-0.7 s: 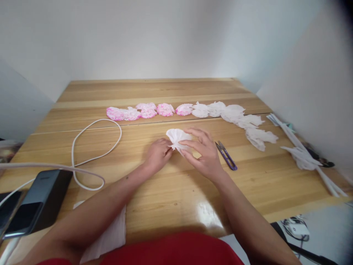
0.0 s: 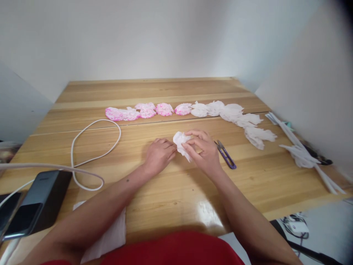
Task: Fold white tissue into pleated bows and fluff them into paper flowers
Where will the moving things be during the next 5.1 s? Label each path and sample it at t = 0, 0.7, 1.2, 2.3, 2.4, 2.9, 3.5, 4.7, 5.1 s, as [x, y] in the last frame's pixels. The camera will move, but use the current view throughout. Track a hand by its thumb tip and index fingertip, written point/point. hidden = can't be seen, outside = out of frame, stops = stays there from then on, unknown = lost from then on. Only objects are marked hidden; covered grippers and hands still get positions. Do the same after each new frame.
white tissue paper flower: [183, 144] [175, 135] [173, 133] [170, 129] [170, 129] [179, 138] [173, 145] [171, 143] [176, 148]
left hand: [176, 150]/[176, 151] [171, 143]/[176, 147] [171, 142]/[175, 144] [170, 138]/[173, 145] [170, 138]/[173, 145] [176, 147]/[175, 148] [173, 150]/[167, 153] [175, 148]/[173, 143] [179, 152]/[177, 150]
right hand: [184, 144]/[185, 148] [192, 140]/[187, 139] [185, 143]/[183, 142] [190, 138]/[189, 130] [188, 139]/[185, 133] [178, 150]/[175, 144] [184, 147]/[180, 147] [177, 153]/[173, 143] [178, 151]/[174, 144]

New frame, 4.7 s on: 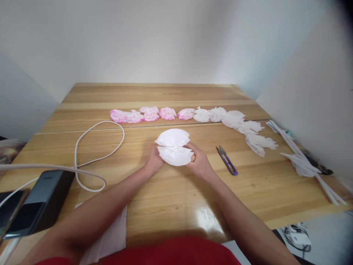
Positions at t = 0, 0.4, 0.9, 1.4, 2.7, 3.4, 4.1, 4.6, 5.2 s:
white tissue paper flower: [174, 147] [179, 152] [182, 155] [183, 156] [182, 152] [181, 153] [188, 143] [201, 124] [211, 125]
left hand: [179, 153]/[176, 147] [182, 156]/[180, 154] [180, 155]/[182, 152] [177, 157]/[183, 153] [184, 155]/[184, 151] [181, 155]/[179, 149] [172, 145]/[173, 140] [173, 146]/[174, 144] [173, 146]/[175, 145]
right hand: [180, 157]/[176, 147] [181, 155]/[177, 148] [184, 153]/[179, 147] [184, 154]/[179, 149] [183, 151]/[179, 146] [182, 151]/[177, 147] [189, 144]/[187, 140] [210, 126]/[205, 120] [224, 122]/[225, 114]

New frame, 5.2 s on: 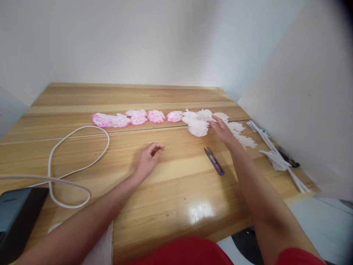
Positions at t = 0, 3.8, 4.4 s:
right hand: [210, 124]/[211, 116] [162, 171]/[157, 169] [163, 168]/[157, 157]

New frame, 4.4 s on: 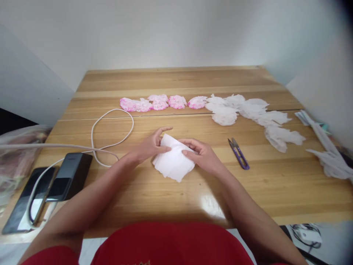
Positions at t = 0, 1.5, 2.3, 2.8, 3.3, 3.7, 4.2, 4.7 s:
square stack of white tissue: [174, 158] [160, 145] [166, 151] stops
thin white tissue sheet: hidden [172, 156] [182, 174] [182, 177] [181, 175] [181, 173] [182, 174] [183, 177]
left hand: [173, 149]/[171, 128] [177, 164]/[179, 140] [169, 199]/[172, 191] [170, 190]/[168, 192] [169, 183]/[166, 180] [168, 187]/[171, 184] [169, 185]/[170, 182] [170, 184]/[170, 180]
right hand: [182, 153]/[177, 142] [180, 153]/[178, 154] [191, 191]/[187, 193] [195, 193]/[190, 192] [197, 185]/[195, 174] [194, 190]/[191, 185] [195, 187]/[194, 182] [197, 183]/[197, 184]

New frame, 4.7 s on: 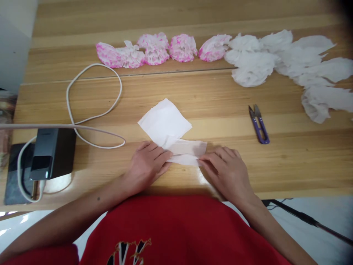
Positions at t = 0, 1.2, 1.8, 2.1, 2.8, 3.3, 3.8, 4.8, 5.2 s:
thin white tissue sheet: [186, 152] [184, 162] [186, 162] [185, 163] [185, 162] [184, 162] [184, 161] [184, 159] [184, 158]
left hand: [170, 161]/[170, 156] [165, 172]/[167, 170] [170, 172]/[168, 174] [170, 175]/[168, 176] [171, 183]/[176, 181] [179, 202]/[188, 185] [167, 175]/[169, 173] [171, 165]/[166, 170] [170, 163]/[162, 170]
right hand: [202, 160]/[202, 161] [200, 171]/[200, 174] [197, 181]/[196, 175] [199, 176]/[197, 177] [199, 172]/[204, 176] [212, 172]/[209, 168] [205, 174]/[197, 173] [201, 166]/[202, 169] [202, 164]/[202, 167]

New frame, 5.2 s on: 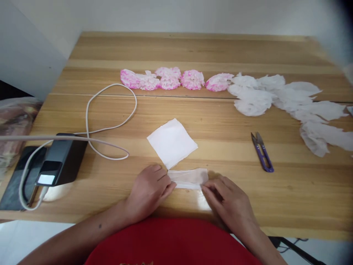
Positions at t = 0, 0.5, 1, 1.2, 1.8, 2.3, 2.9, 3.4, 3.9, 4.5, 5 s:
pink-edged tissue flower: [130, 79] [130, 79] [130, 79] [130, 79] [130, 79] [130, 79] [130, 79] [130, 79] [130, 79] [132, 82] [132, 89]
left hand: [173, 181]/[164, 189] [174, 182]/[165, 188] [173, 181]/[164, 186] [172, 181]/[164, 184] [170, 181]/[164, 182] [176, 231]/[185, 201] [176, 201]/[176, 196] [136, 123]/[139, 114] [128, 106]/[127, 90] [126, 84]/[134, 73] [139, 77]/[133, 64]
right hand: [205, 186]/[205, 190] [195, 197]/[186, 194] [193, 190]/[187, 190] [191, 191]/[187, 190] [189, 190]/[188, 190] [185, 221]/[186, 194] [201, 203]/[194, 201] [201, 204]/[195, 199] [203, 203]/[195, 199] stops

